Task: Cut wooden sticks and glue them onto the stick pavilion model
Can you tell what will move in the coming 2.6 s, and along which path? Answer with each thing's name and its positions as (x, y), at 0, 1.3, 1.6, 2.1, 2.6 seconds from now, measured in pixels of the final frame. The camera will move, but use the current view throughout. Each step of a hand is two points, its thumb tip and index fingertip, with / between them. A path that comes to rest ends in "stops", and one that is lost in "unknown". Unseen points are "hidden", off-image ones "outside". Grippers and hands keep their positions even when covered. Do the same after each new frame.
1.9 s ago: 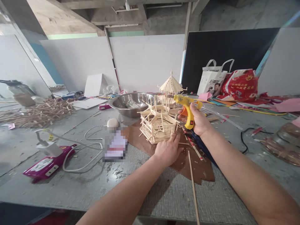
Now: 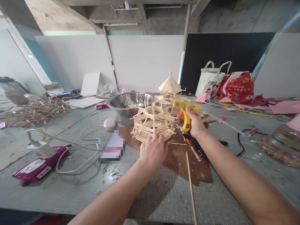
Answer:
yellow hot glue gun: (184, 108) (179, 112) (194, 100) stops
left hand: (167, 143)/(162, 142) (160, 138)/(154, 139) (175, 150)/(172, 151) (174, 151)/(176, 150) (181, 151)/(178, 152)
right hand: (187, 108)/(182, 110) (182, 109)/(176, 111) (199, 99)/(190, 103) (204, 96)/(189, 101) (203, 95)/(189, 102)

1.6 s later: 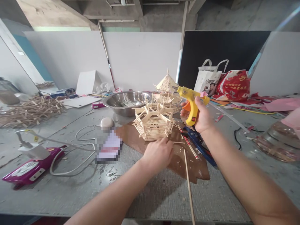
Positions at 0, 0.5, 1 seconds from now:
left hand: (172, 148)/(169, 150) (172, 149)/(174, 149) (178, 150)/(175, 151)

